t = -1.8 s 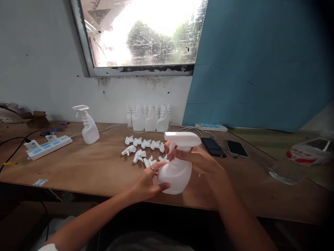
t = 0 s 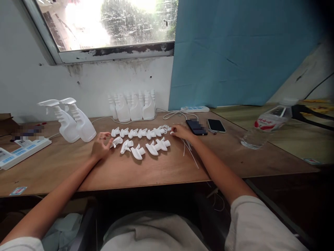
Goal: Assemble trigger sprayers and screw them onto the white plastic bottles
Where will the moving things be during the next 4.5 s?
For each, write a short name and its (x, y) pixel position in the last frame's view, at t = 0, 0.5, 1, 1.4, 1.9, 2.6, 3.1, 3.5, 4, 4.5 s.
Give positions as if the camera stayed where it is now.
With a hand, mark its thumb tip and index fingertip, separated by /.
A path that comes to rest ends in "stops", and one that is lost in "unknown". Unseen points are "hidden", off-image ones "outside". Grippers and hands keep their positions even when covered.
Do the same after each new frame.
white trigger sprayer head: (116, 142) (126, 142) (145, 163) (146, 165) (147, 164) (130, 160) (140, 163) (143, 165) stops
thin white dip tube: hidden hidden hidden hidden hidden hidden (191, 148) (182, 131) (142, 124) (149, 130)
left hand: (111, 139)/(109, 134) (129, 145)/(127, 139) (146, 166)/(146, 161) (147, 168)/(150, 163) (147, 167)/(149, 164) (135, 165)/(127, 155) (143, 167)/(142, 162) (145, 169)/(144, 160) (148, 170)/(147, 162) (148, 171)/(147, 165)
right hand: (172, 134)/(172, 133) (162, 130)/(159, 131) (155, 163)/(145, 162) (154, 164)/(146, 163) (154, 163)/(146, 160) (183, 145)/(183, 143) (190, 152)/(193, 157) (182, 140)/(181, 140) (142, 139)/(145, 146) (147, 135)/(152, 150)

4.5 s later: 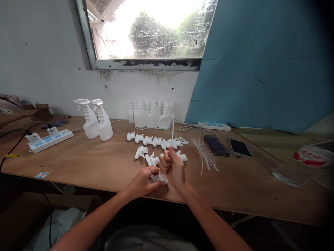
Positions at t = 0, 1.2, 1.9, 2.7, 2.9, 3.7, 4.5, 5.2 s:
white trigger sprayer head: (159, 177) (158, 179) (198, 162) (204, 161) (201, 164) (199, 174) (188, 137) (187, 133)
thin white dip tube: (172, 141) (165, 143) (182, 132) (179, 134) (173, 138) hidden hidden hidden
white plastic bottle: (140, 116) (140, 116) (140, 116) (140, 114) (135, 121) (163, 143) (177, 174) (181, 176)
left hand: (164, 184)/(163, 176) (164, 184)/(162, 177) (147, 124)/(144, 119) (137, 120)/(134, 115) (132, 126)/(130, 120) (153, 148)/(158, 142) (172, 186)/(167, 169) (189, 131)/(189, 128)
right hand: (171, 146)/(172, 162) (164, 153)/(164, 165) (194, 162)/(197, 160) (202, 164)/(202, 160) (200, 166)/(200, 162) (204, 166)/(201, 164) (190, 150)/(183, 142) (184, 147)/(182, 139)

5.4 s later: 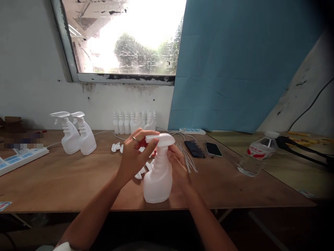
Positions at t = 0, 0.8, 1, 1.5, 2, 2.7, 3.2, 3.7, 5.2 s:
white trigger sprayer head: (162, 140) (163, 140) (162, 142) (157, 143) (157, 142) (157, 142) (153, 142) (151, 141) (92, 114)
white plastic bottle: (158, 181) (158, 182) (157, 183) (153, 185) (152, 184) (154, 185) (153, 186) (151, 183) (99, 138)
left hand: (158, 139)/(160, 136) (153, 139)/(155, 136) (153, 141)/(156, 136) (152, 141)/(154, 137) (152, 142)/(153, 137) (145, 145)/(146, 158) (145, 154)/(142, 144) (141, 150)/(143, 143) (102, 142)/(93, 136)
right hand: (165, 151)/(159, 145) (155, 152)/(156, 149) (159, 149)/(155, 145) (160, 151)/(155, 148) (162, 149)/(156, 150) (156, 150)/(158, 151) (153, 149)/(154, 151) (150, 148)/(153, 149) (170, 162)/(171, 160)

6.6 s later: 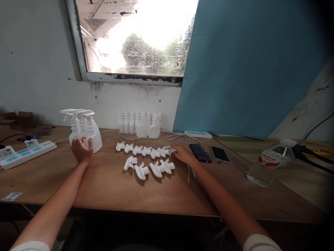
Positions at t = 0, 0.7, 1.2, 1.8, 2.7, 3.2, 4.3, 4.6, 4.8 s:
white trigger sprayer head: (129, 162) (129, 162) (152, 186) (149, 189) (149, 190) stops
thin white dip tube: hidden hidden hidden hidden hidden (190, 161) (173, 172) (161, 169) (153, 155)
left hand: (91, 140)/(86, 139) (128, 168)/(135, 157) (150, 193)/(150, 180) (143, 194)/(149, 186) (145, 195)/(148, 193) (147, 198)/(153, 190) (151, 198)/(151, 184) stops
right hand: (177, 152)/(171, 149) (176, 149)/(174, 150) (163, 183)/(156, 183) (160, 190)/(150, 186) (158, 187)/(149, 182) (192, 165)/(194, 169) (158, 180)/(156, 185) (156, 184)/(157, 189) (156, 180)/(157, 187)

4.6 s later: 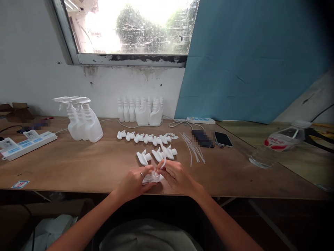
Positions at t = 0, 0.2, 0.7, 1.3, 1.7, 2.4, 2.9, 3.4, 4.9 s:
white trigger sprayer head: (153, 178) (153, 176) (151, 182) (194, 157) (214, 158) (219, 159) (199, 164) (187, 129) (166, 128)
thin white dip tube: (164, 155) (155, 141) (153, 162) (187, 116) (195, 126) (183, 133) (181, 152) hidden hidden
white plastic bottle: (142, 114) (142, 114) (142, 114) (142, 114) (144, 114) (136, 127) (144, 136) (159, 161) (163, 172)
left hand: (154, 182)/(154, 170) (154, 182)/(154, 168) (154, 182)/(154, 168) (167, 144)/(165, 132) (145, 117)/(138, 111) (130, 134)/(129, 128) (140, 145)/(142, 139) (153, 172)/(147, 156) (163, 126)/(161, 124)
right hand: (158, 169)/(159, 174) (158, 165)/(159, 172) (154, 168)/(160, 175) (191, 156)/(191, 156) (209, 157)/(209, 156) (215, 158)/(215, 156) (198, 163)/(204, 148) (187, 140)/(185, 121) (162, 142)/(159, 130)

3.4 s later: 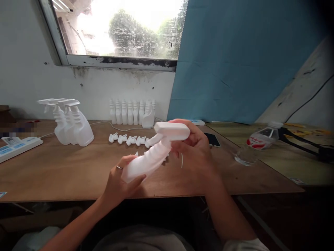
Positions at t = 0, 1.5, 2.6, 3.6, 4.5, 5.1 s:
white trigger sprayer head: (171, 131) (149, 132) (146, 131) (80, 104) stops
white plastic bottle: (145, 164) (147, 177) (143, 173) (90, 130) stops
white trigger sprayer head: (113, 137) (113, 137) (113, 137) (113, 137) (115, 137) (141, 175)
left hand: (143, 175)/(136, 159) (150, 129)/(149, 126) (146, 179)/(141, 152) (93, 136)/(81, 127) (118, 140)/(114, 130) (143, 178)/(141, 173)
right hand: (172, 142)/(171, 124) (149, 145)/(147, 132) (135, 140)/(143, 140) (174, 131)/(174, 135) (169, 133)/(166, 133) (150, 178)/(140, 175)

